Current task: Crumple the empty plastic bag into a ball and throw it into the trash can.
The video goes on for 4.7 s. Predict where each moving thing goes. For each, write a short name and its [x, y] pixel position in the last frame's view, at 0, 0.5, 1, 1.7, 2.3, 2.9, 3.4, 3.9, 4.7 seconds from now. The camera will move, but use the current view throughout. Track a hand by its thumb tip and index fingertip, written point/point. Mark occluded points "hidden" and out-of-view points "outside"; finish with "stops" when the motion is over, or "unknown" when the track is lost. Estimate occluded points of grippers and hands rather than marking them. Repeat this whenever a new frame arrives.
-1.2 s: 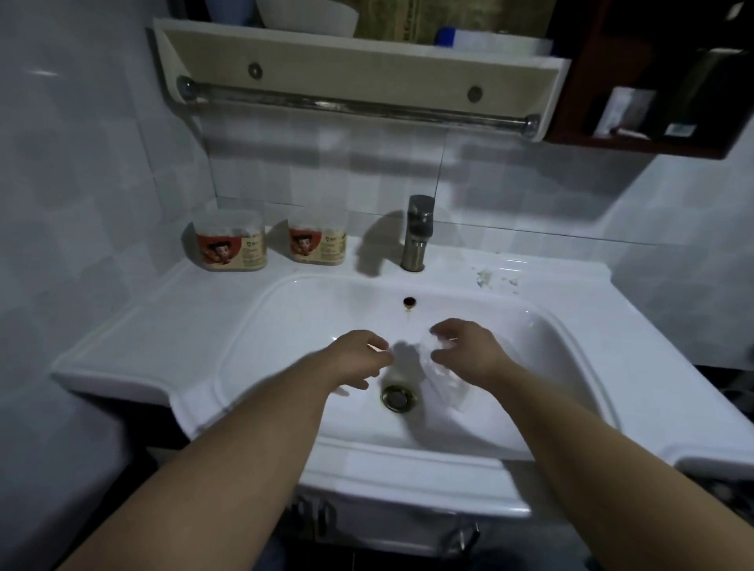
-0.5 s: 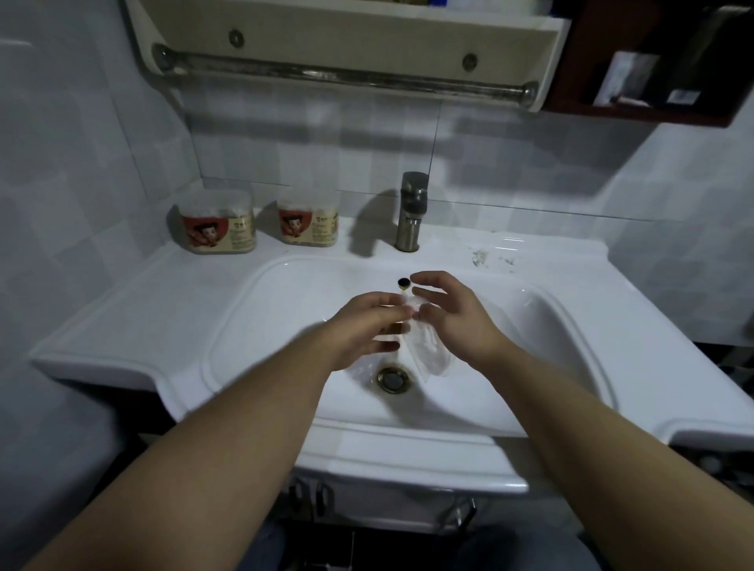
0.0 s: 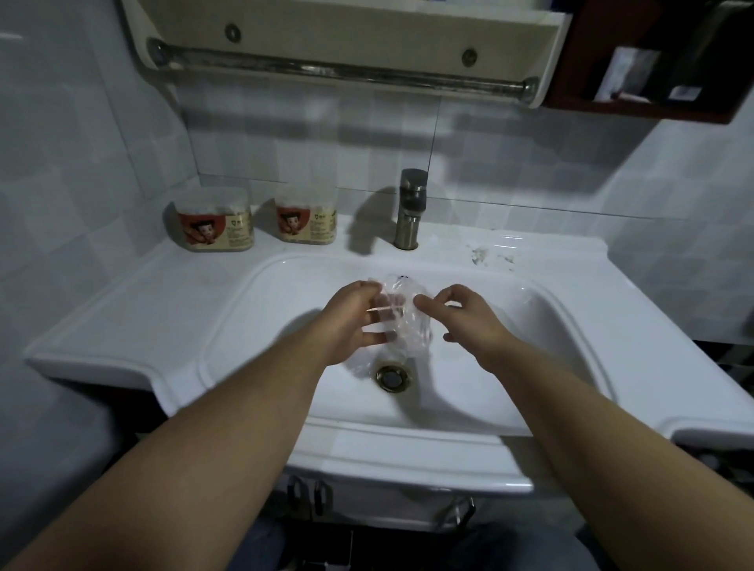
clear plastic bag: [404, 317] [416, 315] [404, 299] [414, 299] [390, 330] [408, 309] [410, 311] [403, 298] [396, 323]
left hand: [379, 286]/[392, 286] [395, 293]/[401, 306] [348, 287]/[359, 284] [340, 313]/[363, 287] [360, 311]/[395, 278] [393, 309]/[398, 307] [380, 282]/[383, 288] [361, 305]/[371, 288] [383, 332]/[393, 323]
right hand: [415, 293]/[435, 306] [419, 300]/[410, 307] [452, 278]/[440, 285] [470, 304]/[466, 296] [431, 312]/[435, 278] [429, 303]/[433, 295] [447, 293]/[441, 297] [448, 307]/[427, 296] [410, 319]/[399, 314]

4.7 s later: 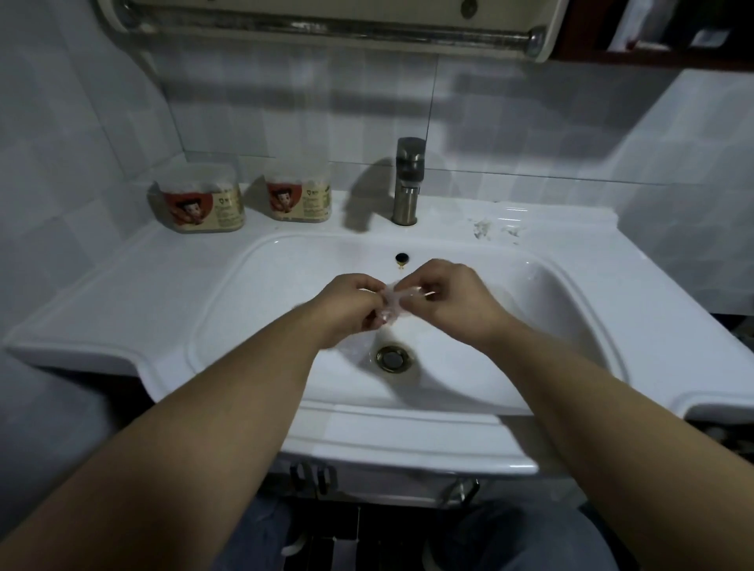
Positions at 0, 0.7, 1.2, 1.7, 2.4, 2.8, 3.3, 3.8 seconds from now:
clear plastic bag: [394, 301] [404, 297] [410, 284] [464, 267] outside outside outside hidden
left hand: [381, 311]/[392, 302] [387, 297]/[399, 291] [407, 289]/[403, 271] [456, 272]/[469, 255] outside outside [719, 518]/[723, 496] [685, 514]/[690, 482]
right hand: [408, 297]/[397, 292] [409, 292]/[406, 291] [418, 288]/[422, 275] [477, 273]/[483, 252] outside outside outside [742, 532]/[749, 514]

